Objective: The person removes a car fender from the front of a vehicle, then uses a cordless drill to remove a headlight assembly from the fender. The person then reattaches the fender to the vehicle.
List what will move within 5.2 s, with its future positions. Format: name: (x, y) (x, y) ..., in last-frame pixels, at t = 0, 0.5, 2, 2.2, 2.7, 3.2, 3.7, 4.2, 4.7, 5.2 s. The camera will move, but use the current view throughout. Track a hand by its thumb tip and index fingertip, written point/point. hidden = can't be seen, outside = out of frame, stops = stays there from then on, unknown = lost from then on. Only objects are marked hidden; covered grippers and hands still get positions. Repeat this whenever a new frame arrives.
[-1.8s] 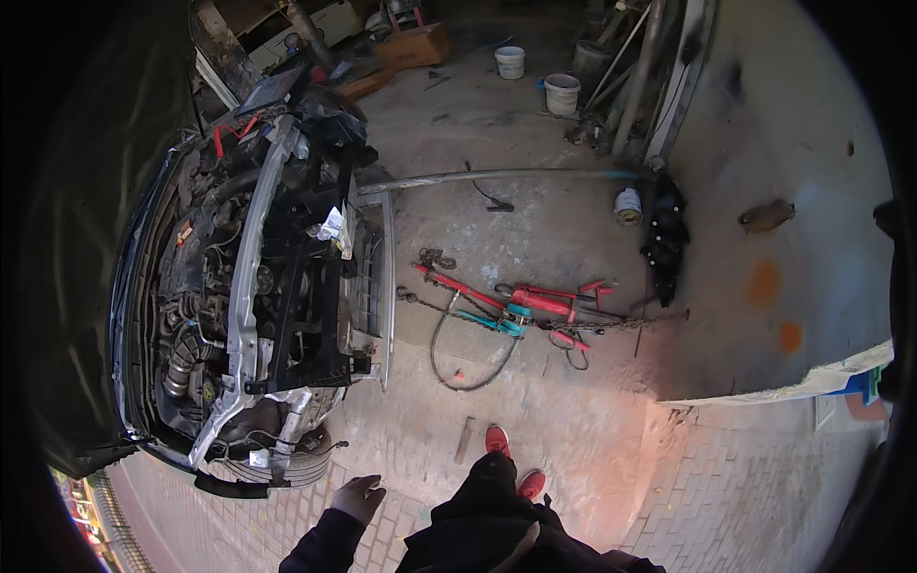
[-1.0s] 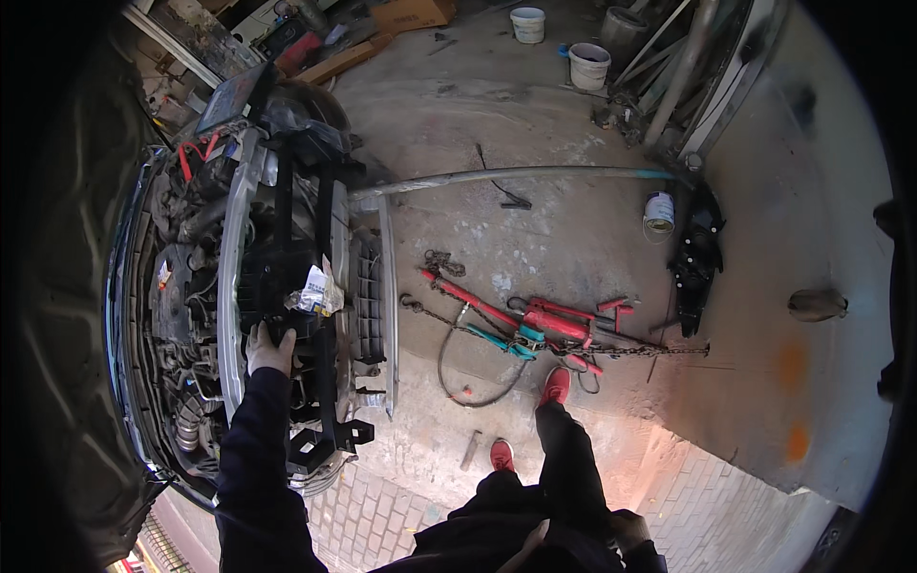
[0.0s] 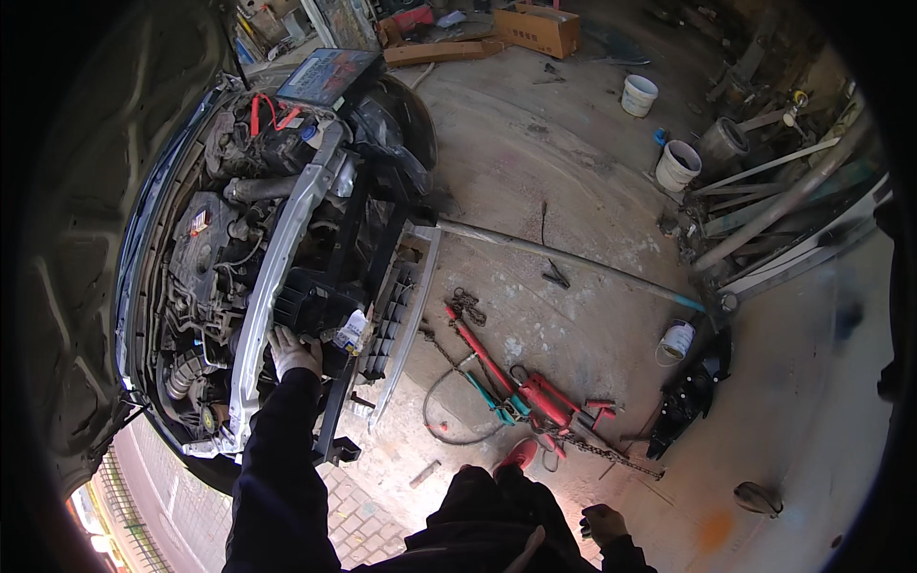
black plastic bumper support frame: (327, 311) (327, 311) (372, 322) (373, 324) (369, 329) (363, 328) (355, 330) (367, 331) (415, 327) (412, 314)
left hand: (314, 341)/(281, 327) (324, 345)/(290, 331) (301, 297)/(270, 283) (303, 301)/(272, 288) (308, 323)/(275, 297) (298, 342)/(258, 318) (288, 369)/(255, 350) (287, 359)/(254, 347) (284, 457)/(285, 477) (284, 450)/(291, 461)
right hand: (586, 512)/(584, 515) (595, 474)/(593, 477) (390, 210)/(387, 230) (383, 218)/(366, 239) (372, 228)/(364, 244) (373, 218)/(365, 238) (369, 211)/(359, 235) (376, 238)/(379, 256) (311, 256)/(321, 257) (273, 279)/(291, 269)

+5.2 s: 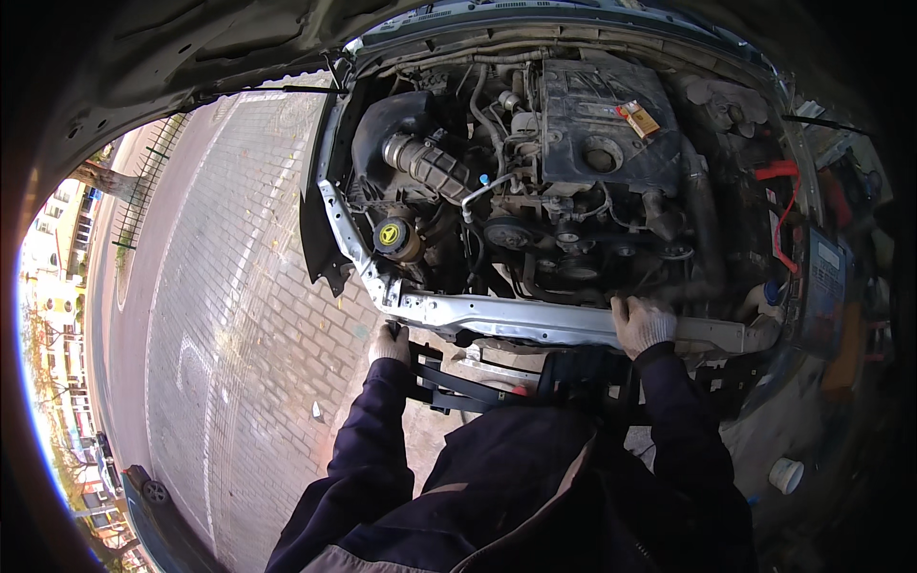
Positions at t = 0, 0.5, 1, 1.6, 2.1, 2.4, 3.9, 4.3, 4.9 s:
black plastic bumper support frame: (587, 384) (587, 385) (580, 389) (576, 388) (571, 391) (571, 390) (559, 371) (551, 371) (539, 384)
left hand: (406, 325)/(394, 328) (409, 324)/(399, 329) (404, 324)/(395, 327) (398, 324)/(397, 328) (396, 324)/(395, 324) (395, 323)/(395, 322) (384, 311)/(385, 312) (378, 304)/(383, 309) (366, 313)/(374, 314)

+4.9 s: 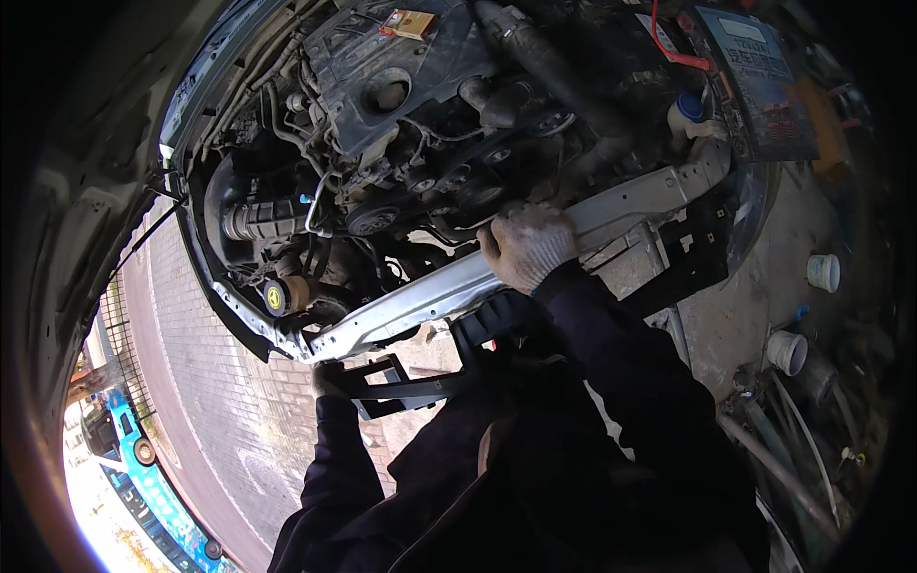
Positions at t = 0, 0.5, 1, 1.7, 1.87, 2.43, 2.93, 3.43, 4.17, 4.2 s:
black plastic bumper support frame: (502, 329) (514, 319) (519, 324) (534, 318) (533, 319) (534, 319) (535, 322) (516, 331) stops
left hand: (321, 357)/(327, 354) (320, 355)/(332, 352) (325, 356)/(334, 351) (328, 354)/(336, 347) (328, 355)/(337, 343) (328, 353)/(344, 347) (329, 353)/(344, 348) (334, 325)/(315, 307) (333, 274)/(337, 278) (332, 273)/(335, 276)
right hand: (485, 231)/(510, 235) (492, 223)/(516, 229) (498, 222)/(522, 233) (509, 220)/(530, 230) (503, 219)/(526, 225) (507, 216)/(528, 222) (509, 217)/(530, 225) (507, 219)/(526, 227) (521, 371)/(523, 368) (530, 394)/(532, 391)

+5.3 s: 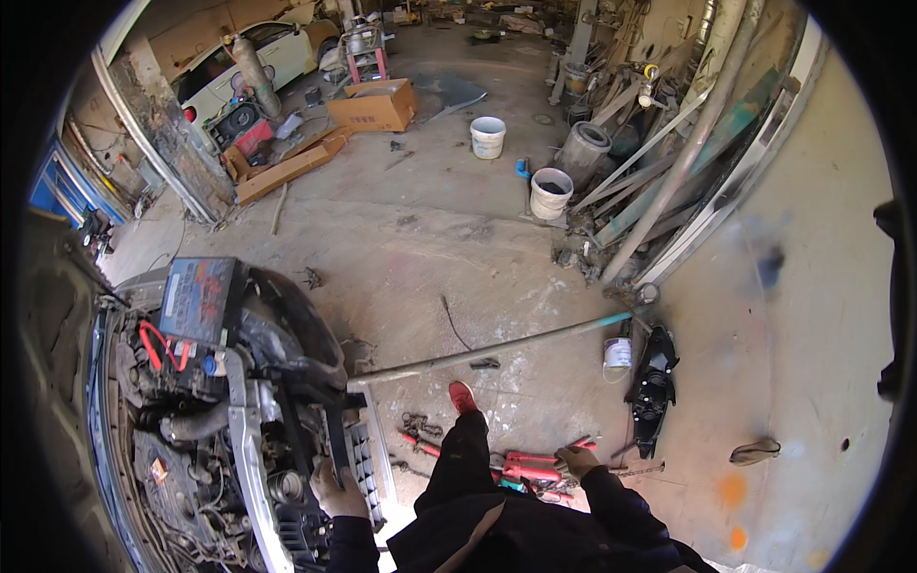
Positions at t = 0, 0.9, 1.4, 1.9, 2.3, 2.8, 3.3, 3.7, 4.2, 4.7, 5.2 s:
left hand: (342, 472)/(328, 462) (355, 342)/(352, 343) (376, 377)/(370, 383) (388, 237)/(382, 244) (399, 254)/(394, 266) (377, 179)/(374, 191) (382, 147)/(377, 157) (404, 128)/(399, 137) (412, 80)/(409, 87) (430, 87)/(429, 92) (465, 83)/(454, 89)
right hand: (558, 449)/(555, 456) (584, 391)/(589, 398) (537, 293)/(542, 305) (560, 254)/(560, 261) (548, 214)/(547, 223) (524, 168)/(524, 174) (501, 141)/(501, 141) (505, 97)/(505, 102) (498, 76)/(498, 81) (495, 83)/(500, 87) (481, 97)/(488, 100)

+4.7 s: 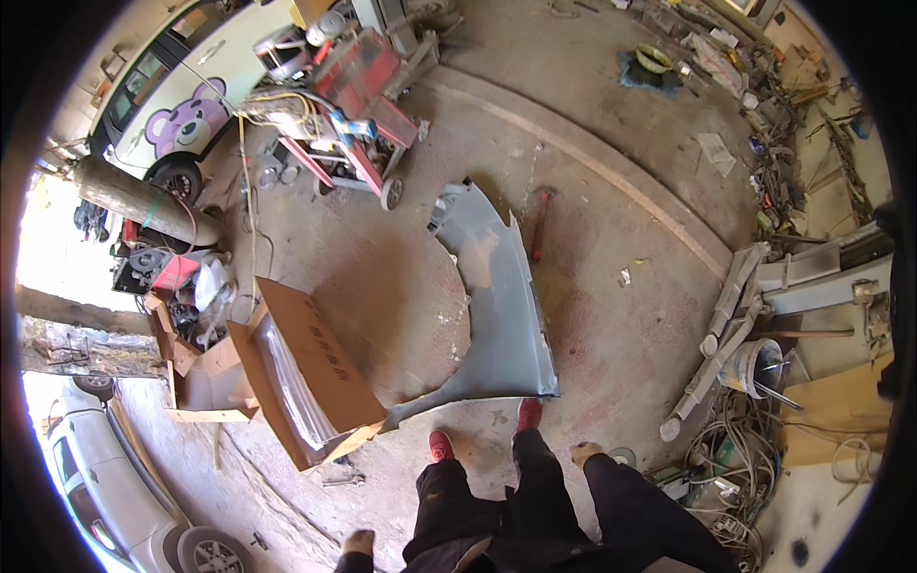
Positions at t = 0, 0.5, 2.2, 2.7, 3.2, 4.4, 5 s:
silver car fender: (500, 301) (501, 308) (388, 423) (360, 417) (364, 398) (413, 480) (362, 556)
left hand: (370, 531)/(369, 532) (468, 506)/(442, 493) (338, 500)/(313, 491) (281, 482)/(292, 488) (280, 457)/(294, 461) (346, 536)/(341, 532) outside
right hand: (570, 447)/(574, 452) (547, 390)/(559, 390) (468, 479)/(482, 478) (510, 460)/(517, 465) (460, 429)/(467, 442) (371, 416)/(367, 418) outside

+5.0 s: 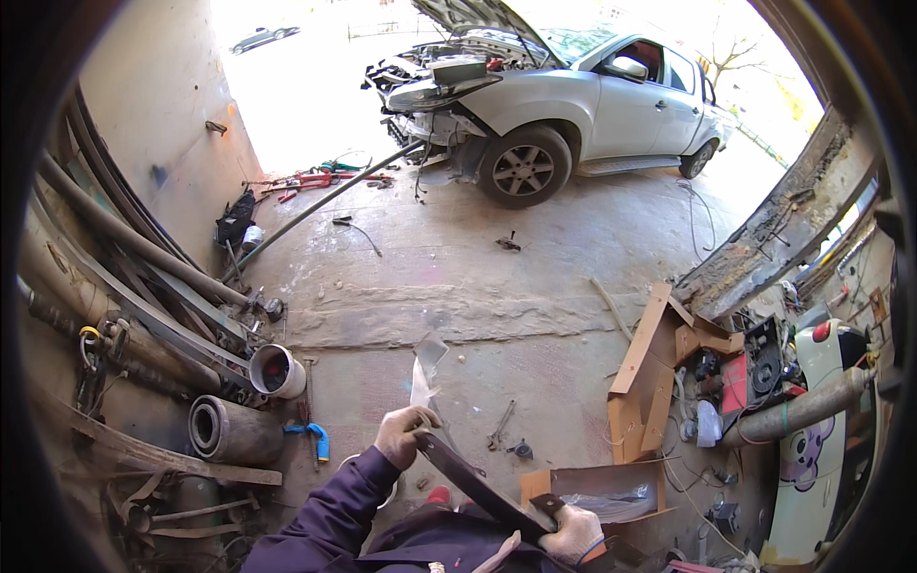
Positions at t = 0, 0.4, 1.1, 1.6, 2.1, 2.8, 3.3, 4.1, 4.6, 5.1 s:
silver car fender: (466, 473) (418, 417) (434, 327) (425, 295) (456, 284) stops
left hand: (428, 427)/(432, 428) (316, 356)/(357, 359) (409, 237)/(397, 258) (381, 208)/(376, 223) (417, 250)/(420, 263) (497, 118)/(569, 138) (467, 109)/(468, 165) (387, 333)/(374, 333) (446, 357)/(439, 354) (548, 435)/(545, 422)
right hand: (542, 531)/(544, 509) (490, 393)/(513, 391) (468, 258)/(480, 264) (513, 309)/(515, 326) (517, 359)/(513, 371) (517, 466)/(508, 468) (440, 474)/(431, 484) (389, 556)/(380, 555) (435, 560)/(423, 551) (375, 565)/(371, 561)

